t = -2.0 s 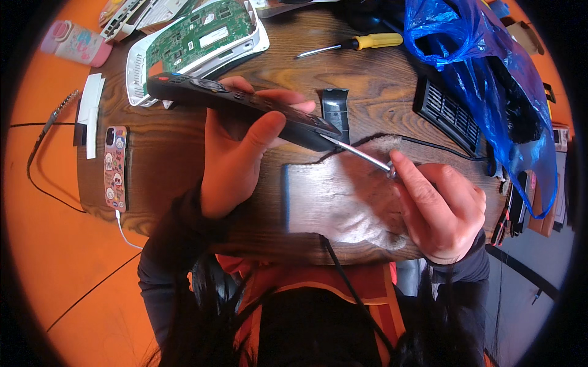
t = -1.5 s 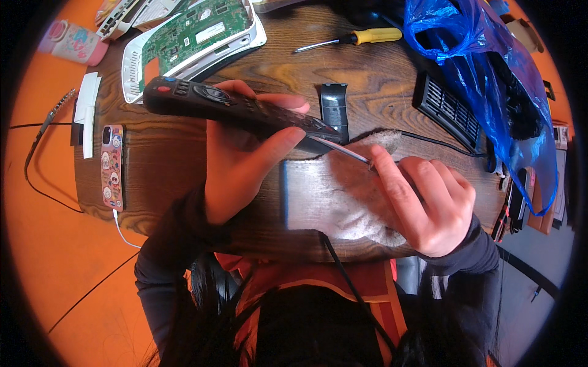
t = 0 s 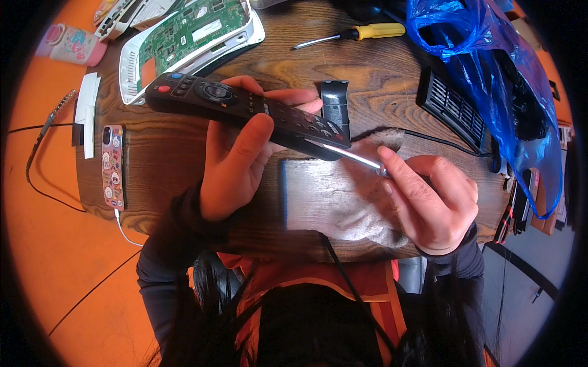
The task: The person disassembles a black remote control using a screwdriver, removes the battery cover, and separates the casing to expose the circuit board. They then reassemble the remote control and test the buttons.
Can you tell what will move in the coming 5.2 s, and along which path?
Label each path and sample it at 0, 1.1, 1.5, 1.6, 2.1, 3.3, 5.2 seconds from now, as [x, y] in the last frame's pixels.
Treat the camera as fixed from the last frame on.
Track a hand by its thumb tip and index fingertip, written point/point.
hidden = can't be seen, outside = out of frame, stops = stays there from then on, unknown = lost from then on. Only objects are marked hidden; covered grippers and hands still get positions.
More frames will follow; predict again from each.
black remote control body with green circuit board: [248, 116] [253, 125] [230, 96] [236, 101] [281, 118] [261, 128] [312, 112]
red-handled flat screwdriver: [382, 170] [356, 147] [374, 149] [395, 155] [363, 159] [378, 157] [356, 131]
black remote front cover with keypad: [253, 106] [259, 113] [244, 88] [249, 93] [290, 112] [262, 120] [312, 112]
left hand: [273, 126]/[260, 82] [301, 141]/[264, 90] [244, 88]/[244, 76] [245, 91]/[243, 78] [279, 110]/[291, 98] [286, 144]/[259, 93] [312, 169]/[320, 150]
right hand: [397, 182]/[388, 151] [382, 169]/[368, 132] [403, 174]/[387, 130] [405, 168]/[403, 121] [360, 177]/[359, 149] [397, 170]/[366, 143] [365, 152]/[362, 118]

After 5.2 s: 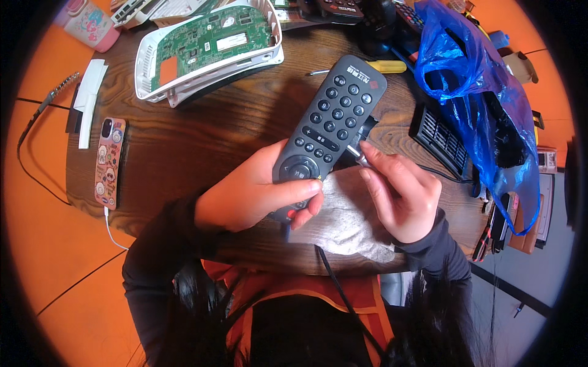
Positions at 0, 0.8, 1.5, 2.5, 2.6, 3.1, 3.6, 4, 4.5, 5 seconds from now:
black remote control body with green circuit board: [323, 136] [321, 134] [334, 147] [334, 127] [331, 125] [325, 127] [312, 140] [317, 153] [321, 158] [320, 157]
red-handled flat screwdriver: [358, 156] [348, 157] [368, 157] [426, 151] [427, 151] [405, 153] [343, 172] [339, 184] [339, 192] [342, 188]
black remote front cover with keypad: [323, 136] [321, 134] [337, 149] [351, 141] [345, 139] [341, 136] [347, 152] hidden hidden hidden
left hand: [321, 187]/[325, 170] [324, 178]/[330, 157] [302, 142]/[339, 178] [308, 173]/[316, 145] [308, 172]/[311, 142] [308, 168]/[300, 139] [297, 168]/[290, 133] [302, 179]/[295, 143] [307, 184]/[299, 149] [309, 180]/[300, 150]
right hand: [364, 175]/[366, 145] [347, 169]/[349, 154] [362, 169]/[367, 145] [428, 158]/[439, 141] [429, 160]/[437, 139] [422, 172]/[419, 141] [359, 187]/[358, 164] [346, 200]/[354, 179] [343, 207]/[353, 187] [345, 203]/[358, 191]

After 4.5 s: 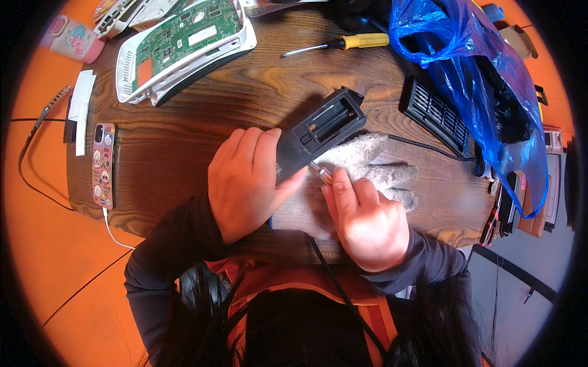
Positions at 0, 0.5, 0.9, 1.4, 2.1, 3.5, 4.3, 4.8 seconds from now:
black remote control body with green circuit board: [303, 140] [301, 139] [317, 125] [321, 127] [284, 113] [289, 109] [265, 96] [260, 99]
red-handled flat screwdriver: [325, 175] [328, 171] [325, 169] [328, 171] [409, 132] [419, 171] [400, 163] [366, 147]
black remote front cover with keypad: hidden hidden hidden hidden [297, 107] [300, 96] [277, 80] [278, 78]
left hand: [292, 169]/[278, 134] [292, 165]/[278, 134] [324, 146]/[309, 113] [317, 141]/[316, 108] [270, 66]/[298, 77] [289, 103]/[293, 78] [280, 104]/[269, 66] [292, 118]/[267, 65]
right hand: [331, 191]/[340, 169] [332, 186]/[346, 173] [330, 183]/[346, 176] [330, 182]/[346, 178] [415, 180]/[429, 135] [444, 229]/[468, 189] [404, 227]/[432, 185] [386, 178]/[372, 142]

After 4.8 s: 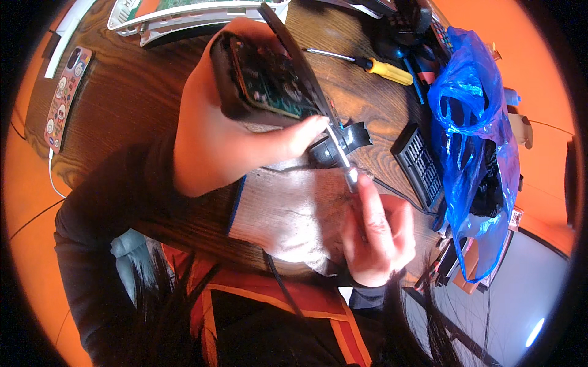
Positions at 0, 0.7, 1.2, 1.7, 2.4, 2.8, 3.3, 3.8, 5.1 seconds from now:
black remote control body with green circuit board: [271, 87] [292, 151] [369, 181] [335, 158] [324, 125] [309, 165] [307, 211] [308, 212] [314, 221]
red-handled flat screwdriver: [352, 176] hidden hidden [374, 176] [431, 183] [454, 197] [455, 253] [395, 258] [389, 281]
black remote front cover with keypad: [303, 73] [338, 141] [405, 193] [348, 168] [331, 145] [319, 190] [315, 229] [311, 233] [308, 244]
left hand: [296, 122]/[300, 53] [318, 170]/[309, 102] [320, 141]/[342, 107] [315, 139]/[345, 169] [299, 148]/[317, 110] [307, 191]/[310, 170] [290, 226]/[302, 202] [288, 228]/[295, 200] [279, 239]/[297, 206]
right hand: [357, 211]/[363, 176] [333, 187]/[355, 145] [374, 181]/[408, 134] [378, 189]/[385, 148] [408, 201]/[436, 184] [457, 237]/[474, 200] [508, 288]/[507, 265] [459, 311]/[459, 284] [421, 343]/[437, 311]

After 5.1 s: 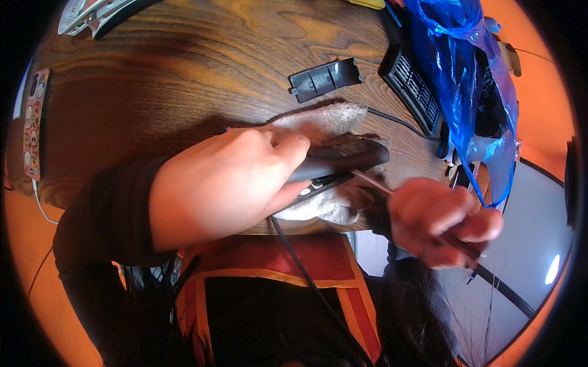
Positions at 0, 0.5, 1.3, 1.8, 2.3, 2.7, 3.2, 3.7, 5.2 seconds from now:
black remote control body with green circuit board: [312, 161] [309, 161] [313, 158] [302, 150] [305, 152] [306, 155] [306, 158] [308, 156] [306, 91]
red-handled flat screwdriver: [413, 209] [425, 186] [404, 207] [423, 159] [457, 196] [434, 174] [423, 184] [418, 201] [359, 303]
black remote front cover with keypad: [312, 189] [307, 186] [302, 191] [285, 181] [296, 177] [297, 178] [297, 180] [293, 186] [297, 182]
left hand: [280, 190]/[290, 150] [293, 183]/[288, 153] [289, 187]/[294, 148] [301, 167]/[296, 141] [296, 175]/[296, 143] [294, 177]/[296, 143] [295, 179]/[297, 144] [296, 181]/[298, 142] [264, 63]/[296, 118]
right hand: [464, 277]/[474, 237] [500, 242]/[495, 208] [391, 250]/[423, 218] [470, 177]/[453, 149] [511, 249]/[504, 224] [510, 211]/[504, 181] [491, 245]/[492, 202] [407, 242]/[426, 207] [426, 355]/outside

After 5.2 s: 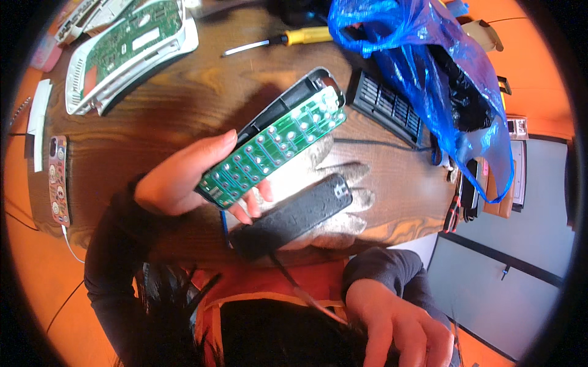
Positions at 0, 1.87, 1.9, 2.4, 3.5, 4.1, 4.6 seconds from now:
black remote control body with green circuit board: [271, 142] [305, 180] [306, 172] [304, 158] [305, 162] [301, 159] [301, 157]
left hand: [230, 128]/[269, 166] [264, 225]/[273, 173] [263, 217]/[270, 162] [249, 178]/[260, 137] [253, 175]/[267, 145] [238, 173]/[242, 141] [233, 170]/[237, 137]
right hand: outside [355, 166]/[362, 112] [360, 160]/[367, 112] [364, 143]/[370, 114] [360, 147]/[374, 118] [361, 161]/[363, 124] [358, 157]/[361, 122]

